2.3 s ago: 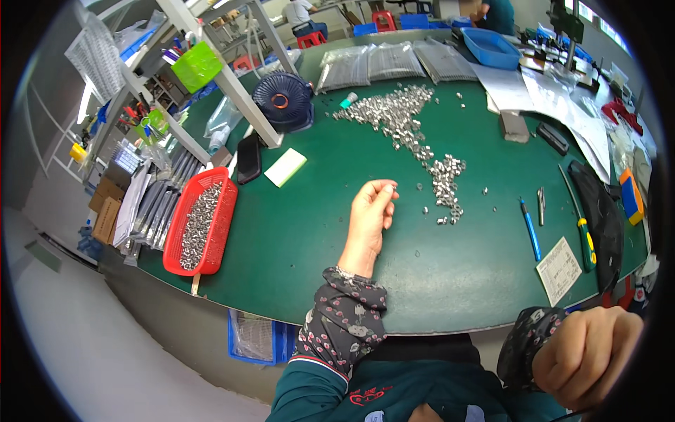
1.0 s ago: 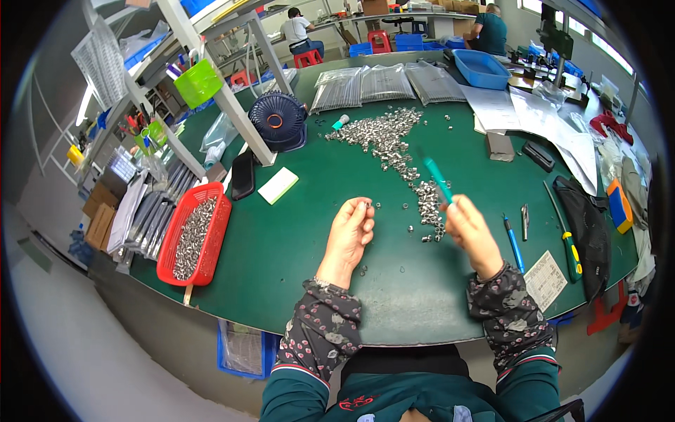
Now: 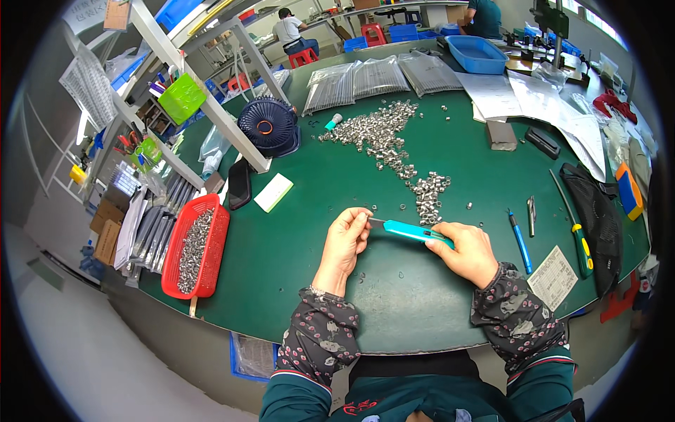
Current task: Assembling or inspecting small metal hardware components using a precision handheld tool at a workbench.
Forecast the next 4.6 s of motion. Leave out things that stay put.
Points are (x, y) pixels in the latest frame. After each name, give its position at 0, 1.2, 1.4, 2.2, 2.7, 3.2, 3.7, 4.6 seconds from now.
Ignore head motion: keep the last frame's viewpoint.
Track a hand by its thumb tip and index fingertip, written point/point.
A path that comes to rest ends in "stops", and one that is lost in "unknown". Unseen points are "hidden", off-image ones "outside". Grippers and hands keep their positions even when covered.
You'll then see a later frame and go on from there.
right hand: (430, 244)/(435, 236) (432, 244)/(440, 229) (434, 243)/(441, 227) (436, 243)/(440, 223) (432, 247)/(437, 229) (434, 245)/(439, 228) (437, 239)/(443, 221) (433, 245)/(437, 227)

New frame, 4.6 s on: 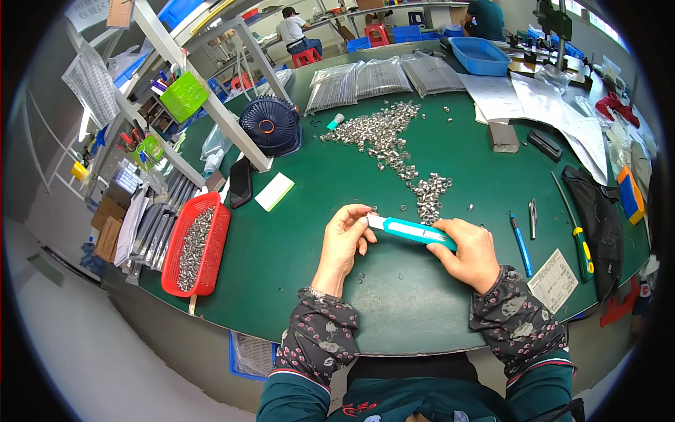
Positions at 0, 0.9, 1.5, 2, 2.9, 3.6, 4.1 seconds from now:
teal utility knife: (411, 230) (412, 223) (432, 199) (431, 205) (414, 228) (411, 229) (418, 220)
left hand: (367, 218)/(369, 210) (358, 213)/(368, 218) (374, 219)/(373, 217) (388, 219)/(390, 220) (362, 209)/(367, 205) (362, 209)/(372, 215) (356, 206)/(367, 205)
right hand: (434, 247)/(438, 229) (439, 241)/(443, 223) (450, 224)/(457, 207) (448, 227)/(457, 209) (437, 244)/(440, 227) (437, 243)/(441, 224) (440, 240)/(445, 221)

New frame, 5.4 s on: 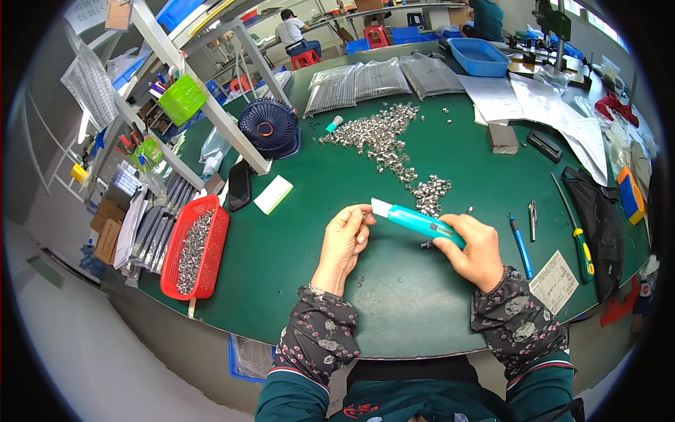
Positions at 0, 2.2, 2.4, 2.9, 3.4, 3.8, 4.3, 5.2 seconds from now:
left hand: (358, 209)/(370, 210) (359, 210)/(368, 219) (359, 209)/(367, 222) (361, 207)/(366, 225) (355, 205)/(365, 222) (359, 212)/(361, 207) (364, 214)/(368, 210) (332, 205)/(336, 208)

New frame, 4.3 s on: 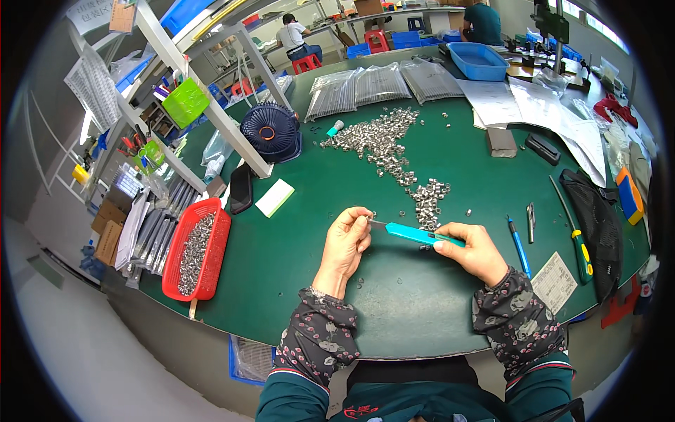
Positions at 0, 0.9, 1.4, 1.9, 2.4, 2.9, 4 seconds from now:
teal utility knife: (416, 234) (414, 228) (425, 208) (412, 231) (408, 242) stops
small metal ring: (374, 213) (374, 213) (365, 217) (355, 220) (362, 228) (363, 231) (357, 243)
left hand: (364, 216)/(368, 213) (332, 208)/(337, 211) (370, 214)/(364, 214) (348, 222)/(353, 219) (355, 224)/(360, 225) (356, 222)/(361, 230) (359, 228)/(354, 242)
right hand: (436, 249)/(437, 238) (442, 246)/(443, 227) (447, 233)/(456, 212) (432, 248)/(435, 234) (428, 257)/(430, 246) (432, 256)/(434, 240) (435, 257)/(437, 235)

